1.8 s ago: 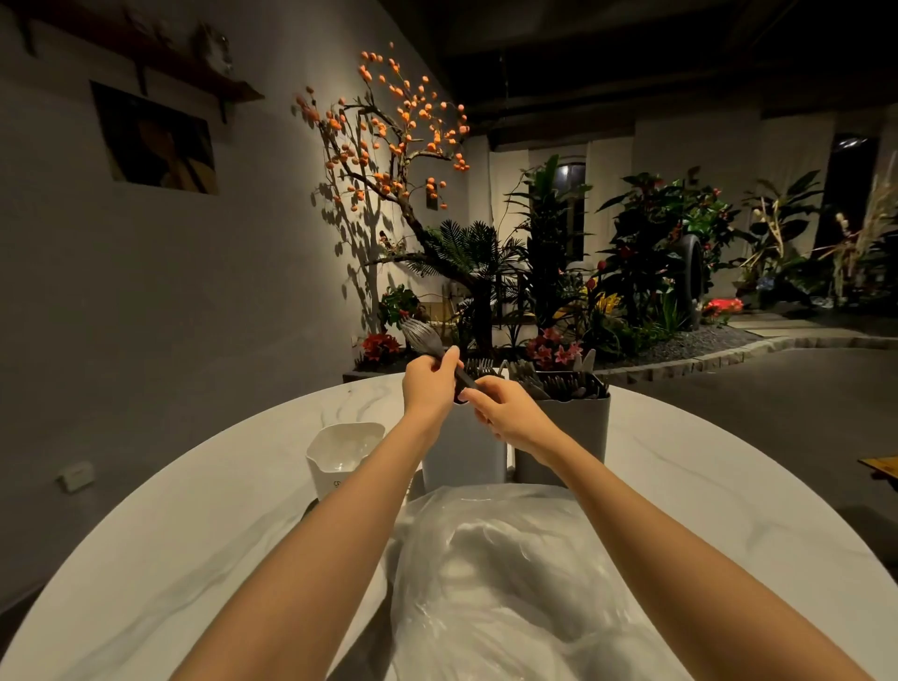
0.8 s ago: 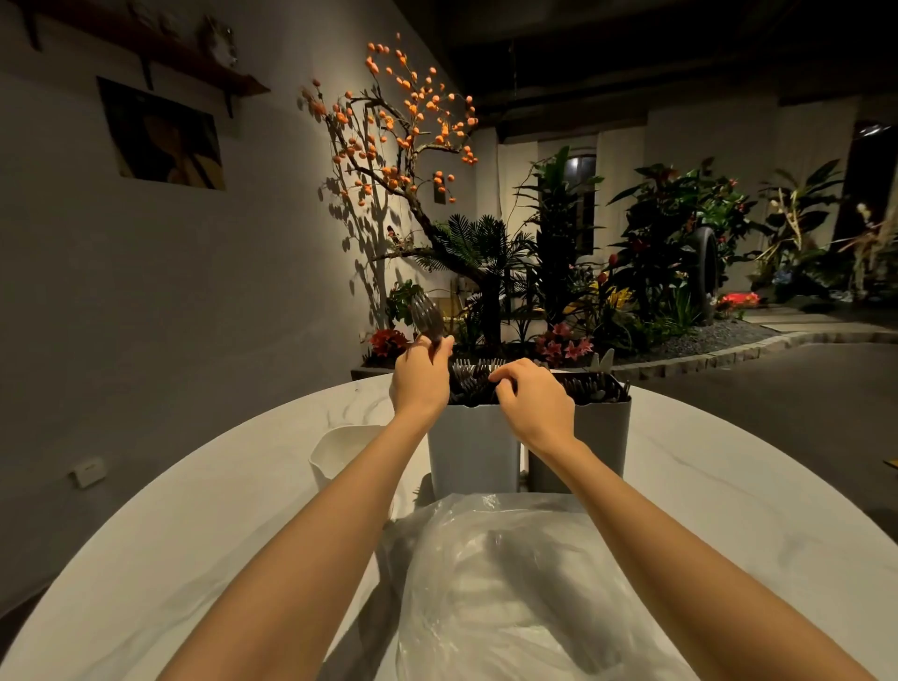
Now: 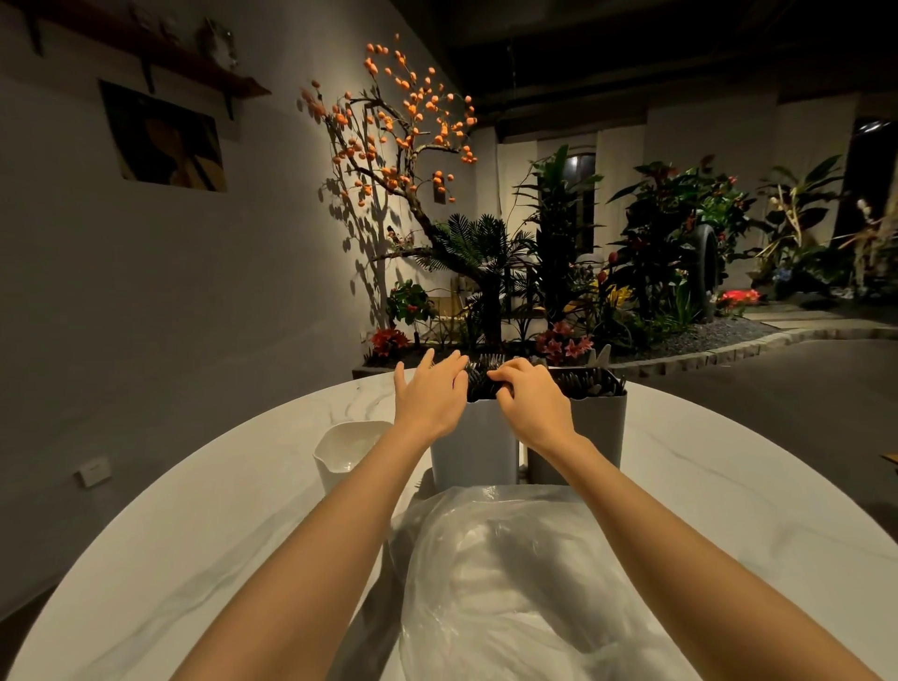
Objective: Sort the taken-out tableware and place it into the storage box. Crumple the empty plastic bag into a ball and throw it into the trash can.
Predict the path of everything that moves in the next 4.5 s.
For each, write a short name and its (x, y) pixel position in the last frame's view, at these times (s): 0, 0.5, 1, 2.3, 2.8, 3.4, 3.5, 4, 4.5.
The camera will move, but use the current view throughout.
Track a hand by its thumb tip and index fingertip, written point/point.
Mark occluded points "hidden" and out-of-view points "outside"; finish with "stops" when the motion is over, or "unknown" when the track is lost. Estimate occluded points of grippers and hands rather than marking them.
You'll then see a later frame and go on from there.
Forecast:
translucent plastic bag: (519, 590) (519, 590) (519, 590) (558, 561) (569, 555) (561, 560) (564, 568) (551, 584) (547, 588)
left hand: (459, 365)/(465, 350) (477, 361)/(491, 392) (491, 433)/(506, 480) (491, 559)/(505, 486) (482, 512)/(494, 510) (475, 519)/(463, 488) (483, 530)/(472, 478) (496, 516)/(494, 506) (504, 507)/(502, 488)
right hand: (503, 380)/(490, 368) (507, 359)/(504, 375) (525, 432)/(517, 477) (581, 553)/(587, 548) (552, 543)/(547, 552) (584, 528)/(584, 519) (582, 525)/(575, 529) (524, 557)/(550, 531) (522, 559)/(539, 515)

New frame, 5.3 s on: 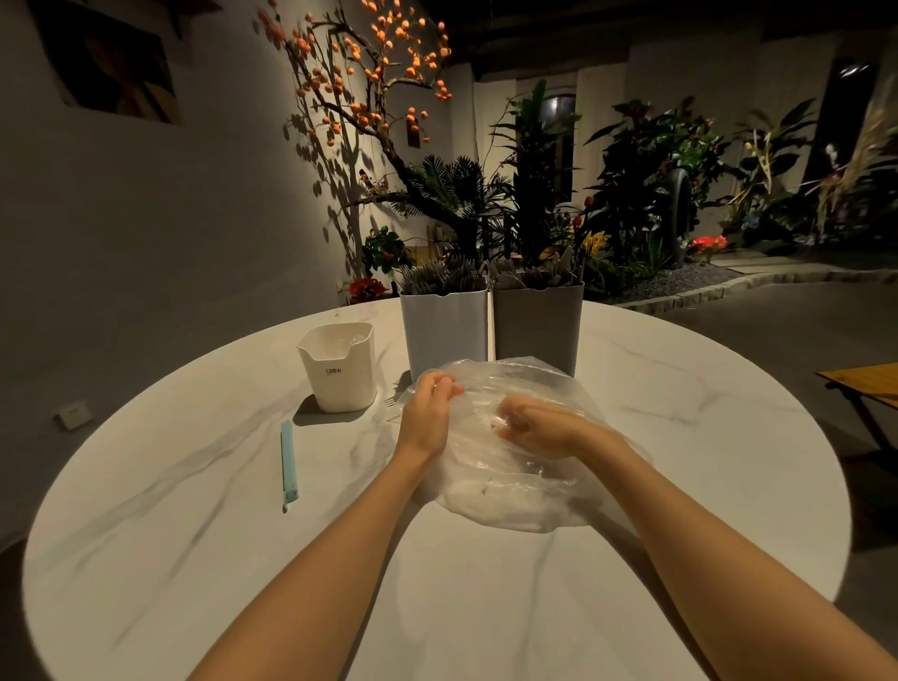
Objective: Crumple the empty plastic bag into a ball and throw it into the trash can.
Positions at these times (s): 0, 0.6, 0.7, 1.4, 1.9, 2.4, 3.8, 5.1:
bunch of clear plastic spoons: (502, 421) (481, 395) (476, 382) (485, 384) (471, 391) (492, 380) (526, 377) (433, 355)
left hand: (449, 375)/(459, 380) (417, 354)/(458, 355) (410, 356)/(458, 362) (457, 359)/(484, 355) (448, 358)/(484, 370) (493, 360)/(506, 374) (489, 389)/(504, 401) (422, 331)/(449, 346)
right hand: (498, 427)/(496, 419) (486, 406)/(475, 399) (486, 393)/(476, 390) (483, 391)/(470, 394) (470, 407)/(466, 421) (489, 365)/(474, 384) (504, 367)/(497, 376) (429, 336)/(421, 368)

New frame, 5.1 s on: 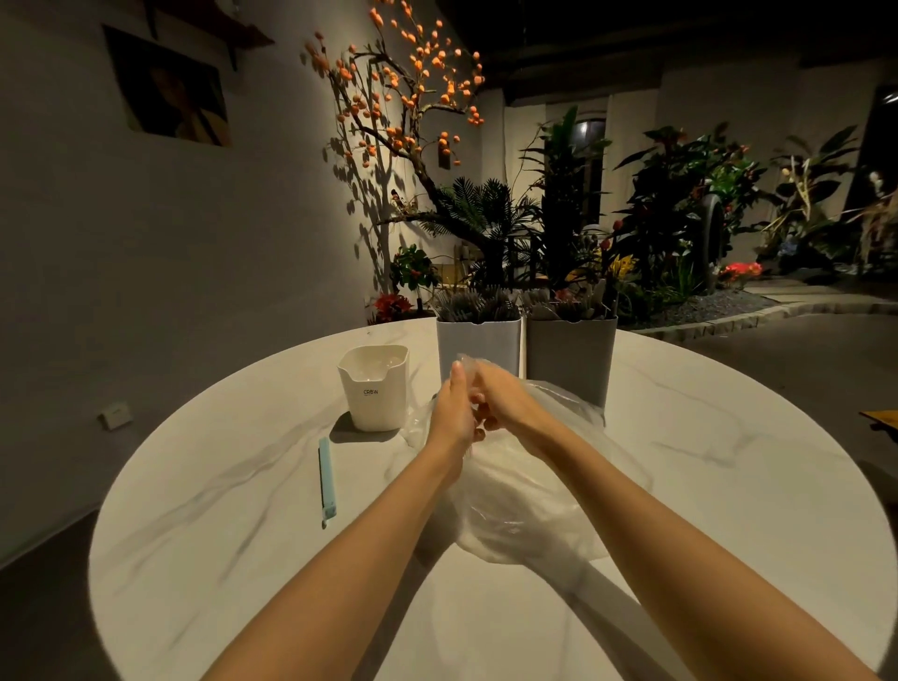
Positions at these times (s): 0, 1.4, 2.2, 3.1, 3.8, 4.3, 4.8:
bunch of clear plastic spoons: (467, 382) (361, 320) (370, 338) hidden hidden hidden hidden
left hand: (458, 359)/(482, 373) (349, 296)/(370, 304) (387, 327)/(364, 324) (382, 341)/(379, 347) (382, 322)/(392, 328) (423, 318)/(435, 346) (462, 400)/(455, 392)
right hand: (464, 364)/(456, 394) (372, 330)/(373, 330) (406, 333)/(391, 340) (405, 338)/(388, 343) (411, 335)/(396, 328) (456, 319)/(443, 337) (507, 384)/(489, 408)

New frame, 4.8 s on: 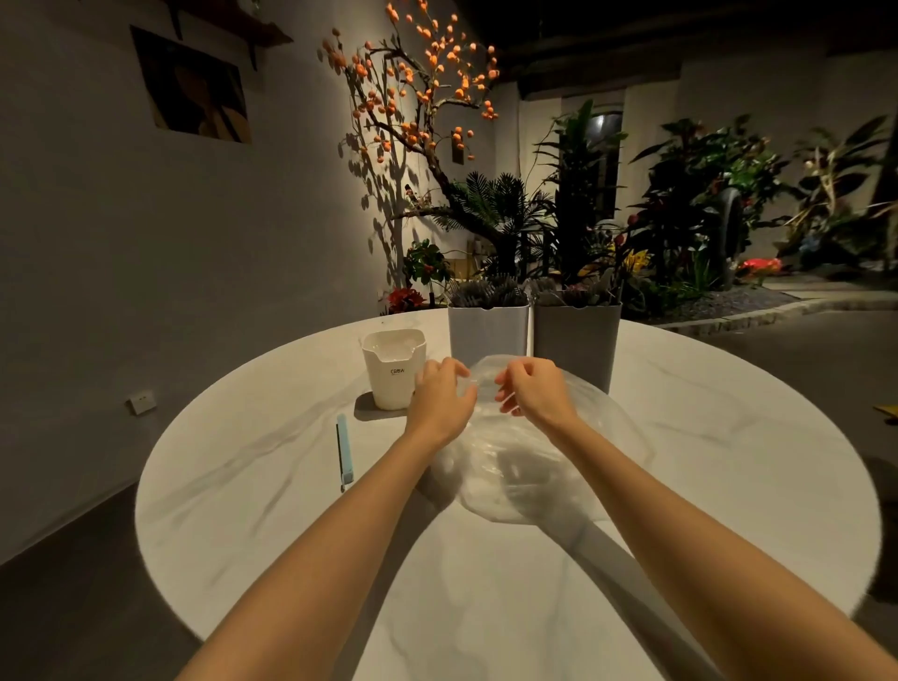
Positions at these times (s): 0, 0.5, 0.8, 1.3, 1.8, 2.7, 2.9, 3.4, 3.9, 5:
translucent plastic bag: (536, 444) (541, 440) (531, 421) (506, 431) (497, 452) (508, 426) (507, 438) (475, 413) (468, 418) (405, 417)
left hand: (473, 381)/(466, 373) (456, 412)/(448, 405) (460, 394)/(454, 357) (414, 400)/(442, 385) (446, 383)/(442, 400) (518, 399)/(477, 367) (511, 417)/(511, 398) (456, 386)/(428, 378) (450, 400)/(423, 387) (400, 424)/(403, 406)
right hand: (515, 366)/(497, 387) (542, 438)/(554, 419) (513, 425)/(540, 415) (473, 437)/(475, 377) (485, 499)/(485, 409) (519, 388)/(519, 382) (517, 398)/(510, 389) (504, 379)/(489, 380) (462, 419)/(470, 390) (403, 399)/(398, 411)

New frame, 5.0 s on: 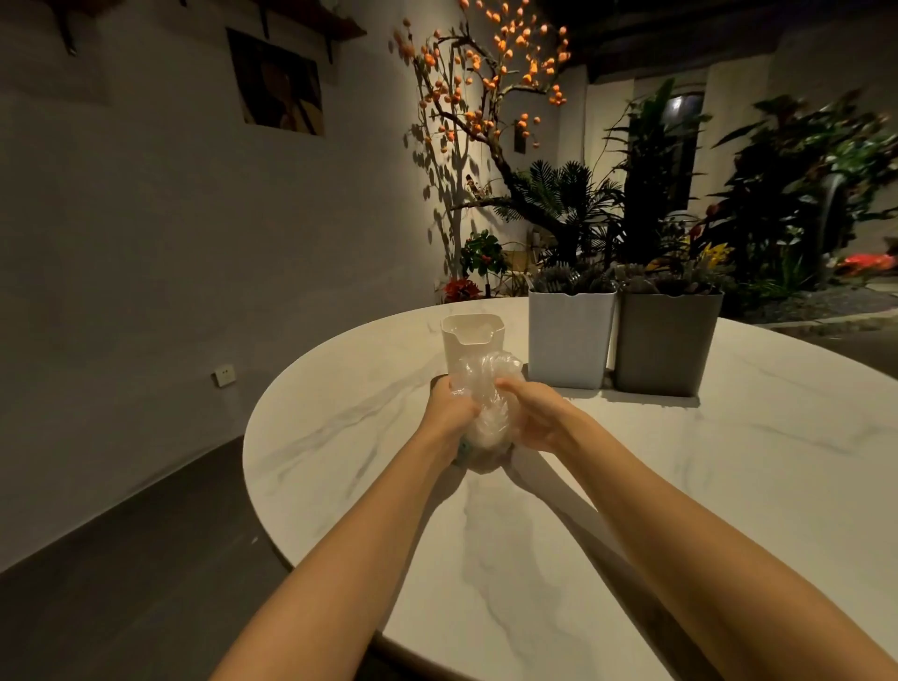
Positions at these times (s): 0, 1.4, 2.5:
translucent plastic bag: (485, 399) outside outside
left hand: (481, 405)/(483, 388) outside outside
right hand: (485, 381)/(477, 393) outside outside

